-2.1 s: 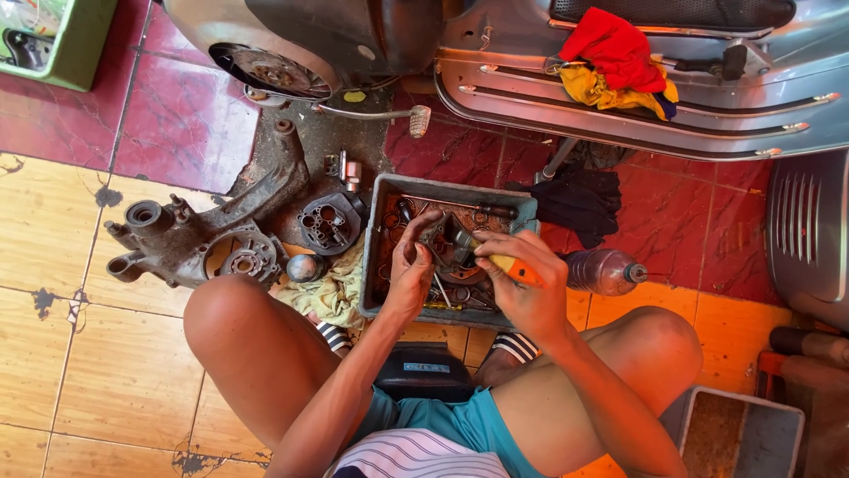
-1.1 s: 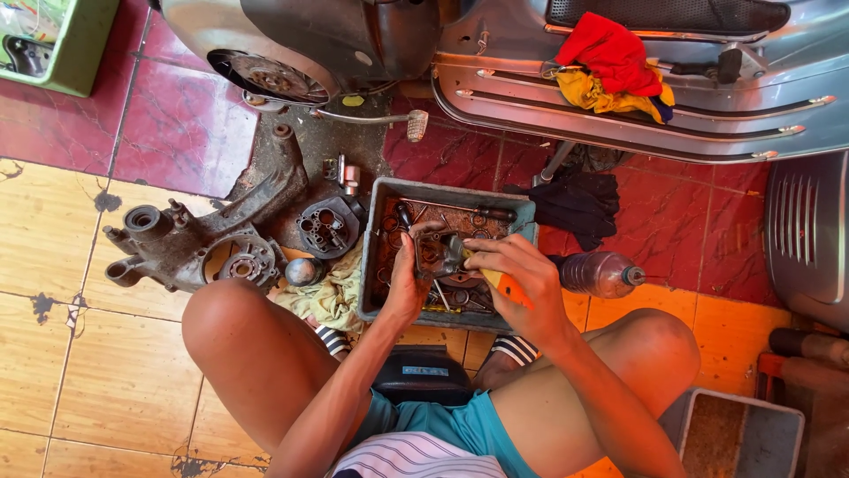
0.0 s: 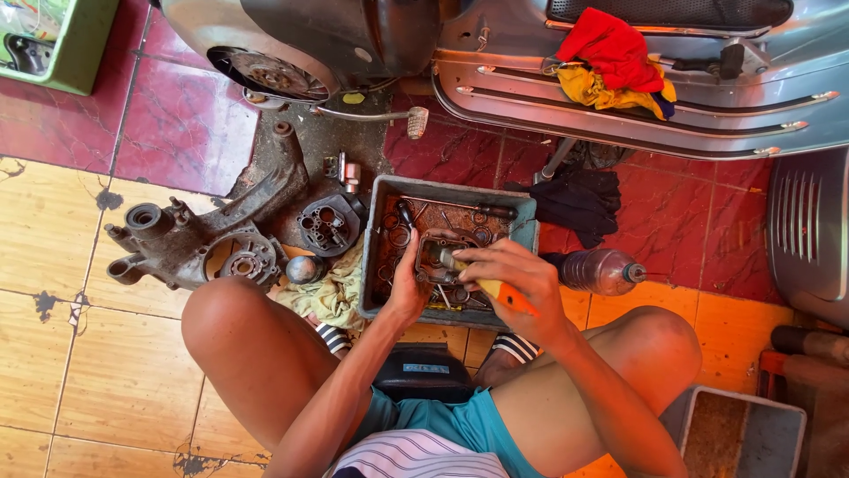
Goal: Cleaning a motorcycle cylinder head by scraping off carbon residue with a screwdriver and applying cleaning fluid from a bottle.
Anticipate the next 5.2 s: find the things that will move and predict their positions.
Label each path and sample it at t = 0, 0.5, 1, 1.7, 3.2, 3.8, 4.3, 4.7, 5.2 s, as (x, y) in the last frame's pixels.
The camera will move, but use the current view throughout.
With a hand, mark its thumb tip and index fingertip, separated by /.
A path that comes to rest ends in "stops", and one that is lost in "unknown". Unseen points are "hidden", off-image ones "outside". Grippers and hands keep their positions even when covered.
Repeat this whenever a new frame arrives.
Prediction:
left hand: (414, 232)/(444, 228) (417, 232)/(452, 235) (420, 232)/(452, 233) (416, 240)/(446, 239) (395, 229)/(420, 221) (408, 234)/(433, 227) (411, 234)/(439, 231) (412, 233)/(436, 225) (399, 231)/(428, 229)

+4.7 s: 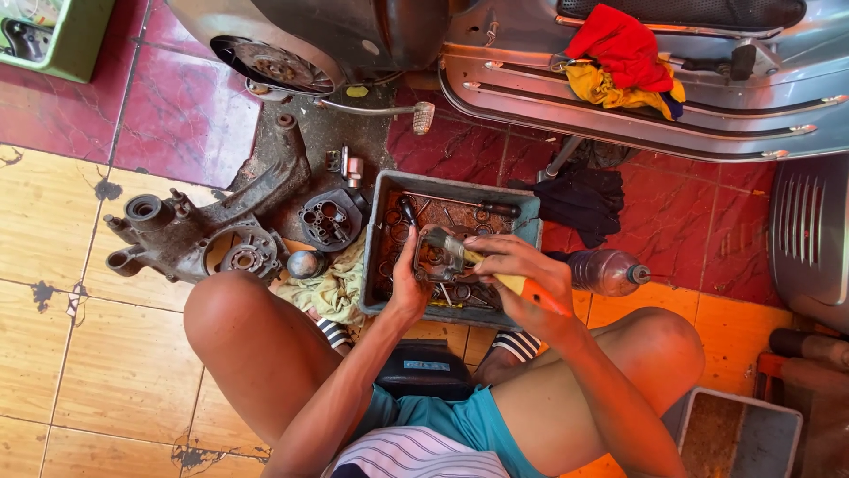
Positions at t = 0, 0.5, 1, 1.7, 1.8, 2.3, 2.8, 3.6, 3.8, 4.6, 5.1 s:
brush with yellow and orange handle: (501, 278) (481, 286) (488, 282) (489, 276) (490, 275) (492, 270) (503, 267) (495, 287) (480, 302) (486, 290) (488, 287)
left hand: (413, 230)/(438, 223) (400, 227)/(430, 226) (409, 231)/(440, 231) (413, 238)/(434, 232) (410, 238)/(430, 232) (411, 240)/(430, 229) (407, 239)/(428, 228) (415, 228)/(437, 230) (413, 225)/(438, 227) (427, 237)/(446, 238) (427, 239)/(444, 238)
right hand: (473, 270)/(473, 270) (469, 280)/(455, 280) (479, 266)/(457, 262) (465, 276)/(462, 269) (462, 278)/(462, 274) (464, 271)/(464, 267) (477, 262)/(477, 256) (474, 277)/(465, 277) (461, 290)/(452, 289) (467, 280)/(457, 284) (467, 276)/(460, 278)

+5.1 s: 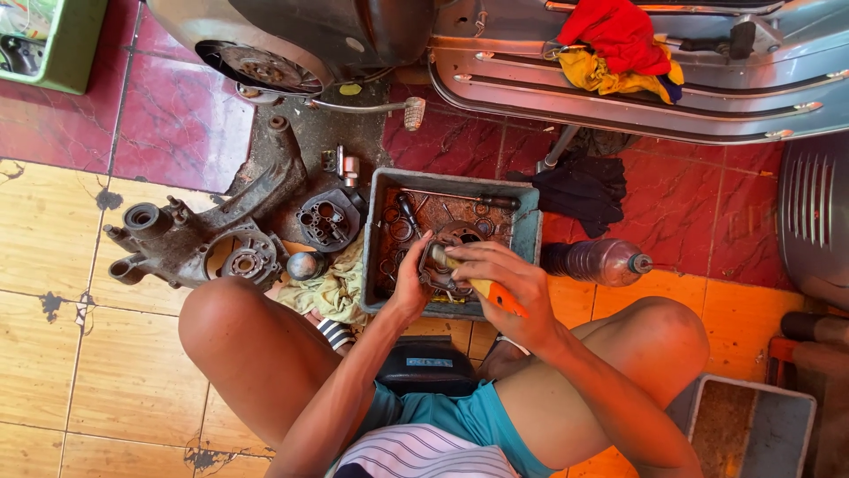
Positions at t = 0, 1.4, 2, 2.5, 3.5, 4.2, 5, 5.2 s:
dark metal cylinder head: (444, 264) (438, 268) (443, 267) (440, 265) (428, 257) (423, 258) (428, 261) (431, 262)
brush with yellow and orange handle: (480, 284) (471, 287) (467, 304) (466, 301) (468, 296) (471, 290) stops
left hand: (423, 237)/(441, 235) (420, 238)/(442, 244) (423, 241)/(447, 244) (421, 235)/(445, 239) (398, 228)/(422, 229) (390, 232)/(415, 233) (398, 235)/(423, 234) (400, 236)/(426, 235)
right hand: (459, 274)/(451, 277) (451, 286)/(446, 285) (451, 295)/(438, 294) (447, 292)/(435, 290) (450, 294)/(441, 294) (448, 285)/(444, 289) (448, 280)/(442, 277) (451, 278)/(442, 278)

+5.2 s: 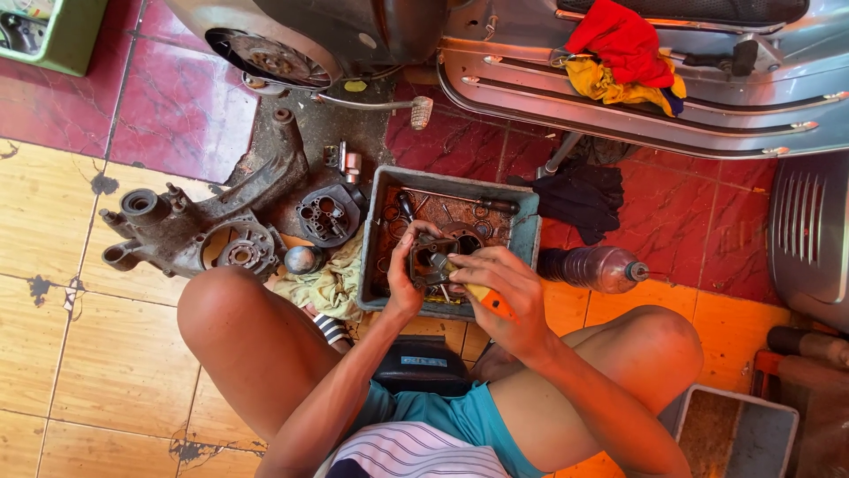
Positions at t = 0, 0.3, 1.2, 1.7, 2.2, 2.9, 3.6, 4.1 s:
brush with yellow and orange handle: (474, 288) (473, 291) (470, 287) (481, 284) (470, 305) (472, 309) (476, 297) (468, 313)
right hand: (456, 277)/(447, 276) (456, 278)/(442, 278) (446, 279)/(443, 280) (449, 279)/(450, 277) (464, 288)/(438, 292) (459, 289)/(442, 294) (463, 286)/(448, 285) (450, 297)/(438, 299)

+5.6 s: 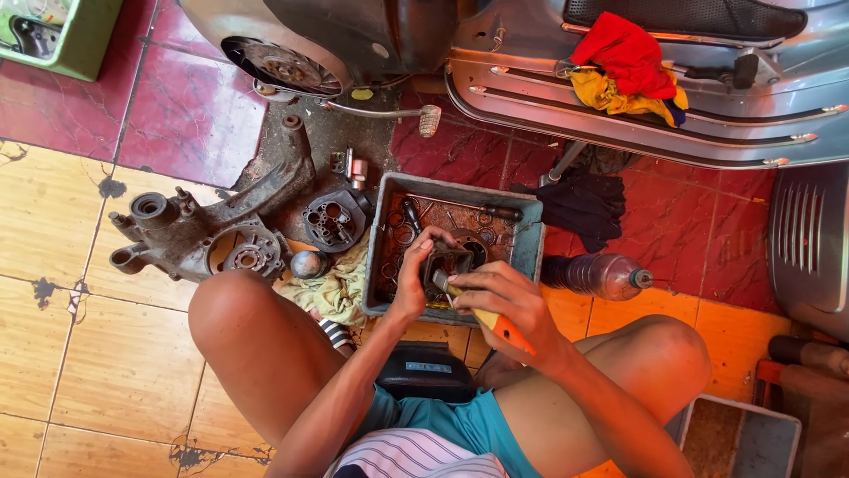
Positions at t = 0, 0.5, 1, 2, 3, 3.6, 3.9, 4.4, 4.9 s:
left hand: (424, 240)/(447, 244) (428, 242)/(451, 245) (418, 237)/(441, 241) (426, 245)/(447, 247) (409, 234)/(434, 234) (409, 232)/(427, 234) (411, 233)/(434, 237) (415, 238)/(440, 241) (413, 232)/(436, 235)
right hand: (465, 302)/(451, 303) (471, 304)/(451, 307) (469, 303)/(458, 312) (462, 309)/(449, 301) (469, 308)/(454, 308) (499, 313)/(470, 321) (497, 323)/(461, 309) (469, 308)/(449, 296) (478, 298)/(464, 301)

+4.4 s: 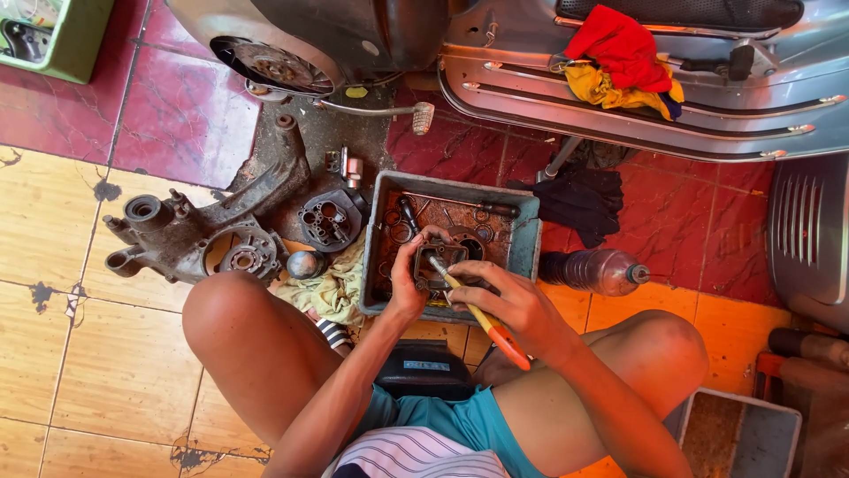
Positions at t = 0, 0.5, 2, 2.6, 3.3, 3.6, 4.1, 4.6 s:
brush with yellow and orange handle: (479, 313) (493, 305) (481, 295) (485, 288) (474, 302) (478, 297) (485, 289) (485, 290)
right hand: (467, 305)/(447, 293) (475, 295)/(461, 298) (466, 281)/(450, 280) (465, 276)/(462, 268) (465, 283)/(455, 276) (466, 280)/(455, 272) (461, 280)/(461, 270) (456, 287)/(459, 275)

